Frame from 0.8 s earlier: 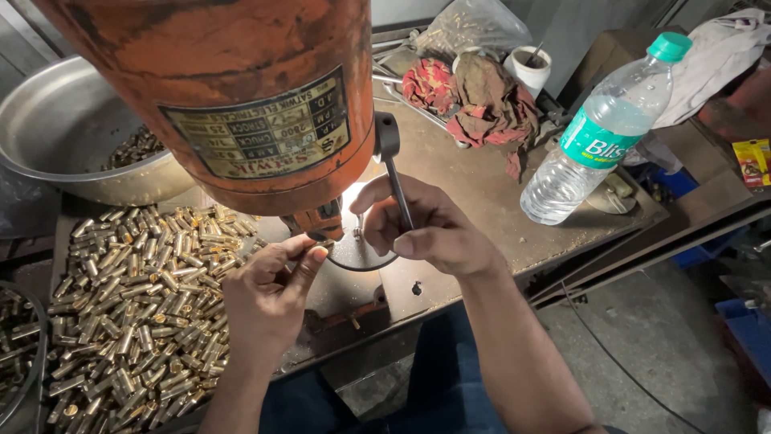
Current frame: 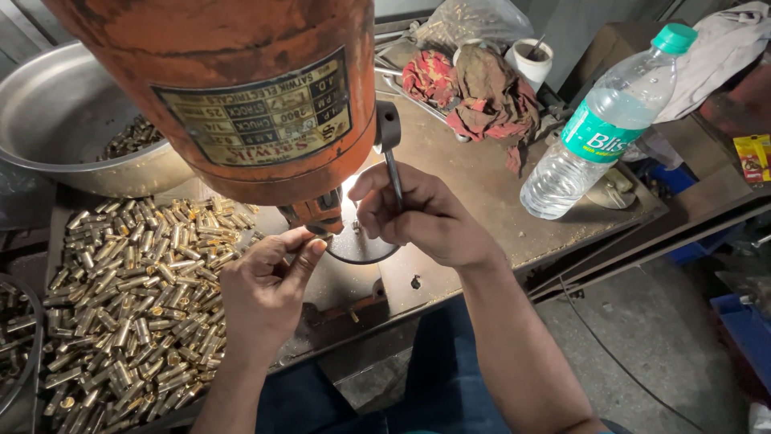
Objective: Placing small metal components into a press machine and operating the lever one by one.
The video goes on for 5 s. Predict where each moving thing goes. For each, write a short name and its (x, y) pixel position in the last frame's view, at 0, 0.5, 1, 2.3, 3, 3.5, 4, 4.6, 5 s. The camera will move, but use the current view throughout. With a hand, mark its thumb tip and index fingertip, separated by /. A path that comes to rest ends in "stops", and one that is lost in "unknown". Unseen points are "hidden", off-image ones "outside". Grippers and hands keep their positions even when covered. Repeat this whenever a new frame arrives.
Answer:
left hand: (321, 244)/(309, 233) (310, 250)/(303, 234) (240, 258)/(240, 249) (318, 239)/(309, 228) (320, 242)/(309, 230) (321, 242)/(310, 229) (210, 234)/(220, 243) (184, 231)/(207, 239) (159, 238)/(184, 239)
right hand: (400, 233)/(359, 196) (470, 220)/(355, 222) (465, 221)/(361, 220) (471, 226)/(363, 214) (397, 235)/(363, 188) (467, 232)/(361, 201) (465, 225)/(363, 202) (462, 226)/(361, 204) (467, 224)/(366, 199)

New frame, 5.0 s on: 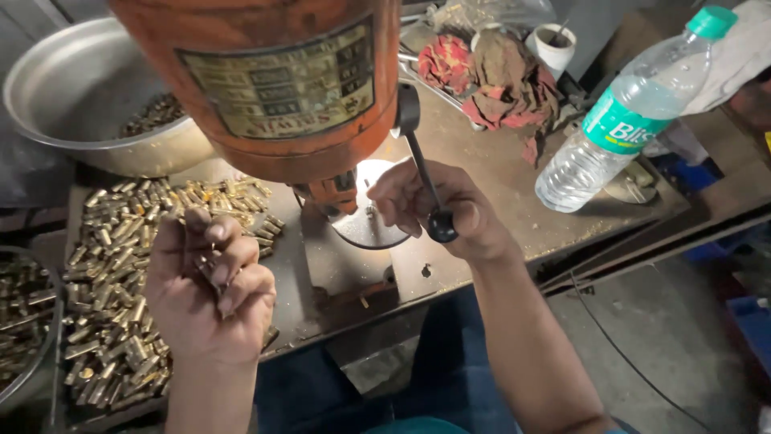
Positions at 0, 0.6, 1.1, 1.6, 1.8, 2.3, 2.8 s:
handful of brass components: (212, 266) (234, 283) hidden hidden hidden hidden hidden
left hand: (173, 227)/(196, 229) (210, 246)/(225, 245) (274, 243)/(265, 236) (269, 261)/(266, 259) (275, 254)/(270, 246) (321, 233)/(312, 217) (327, 228)/(316, 219)
right hand: (481, 220)/(377, 193) (478, 216)/(376, 192) (475, 219)/(375, 195) (488, 225)/(395, 193) (483, 222)/(404, 187) (472, 227)/(391, 196) (428, 220)/(401, 186)

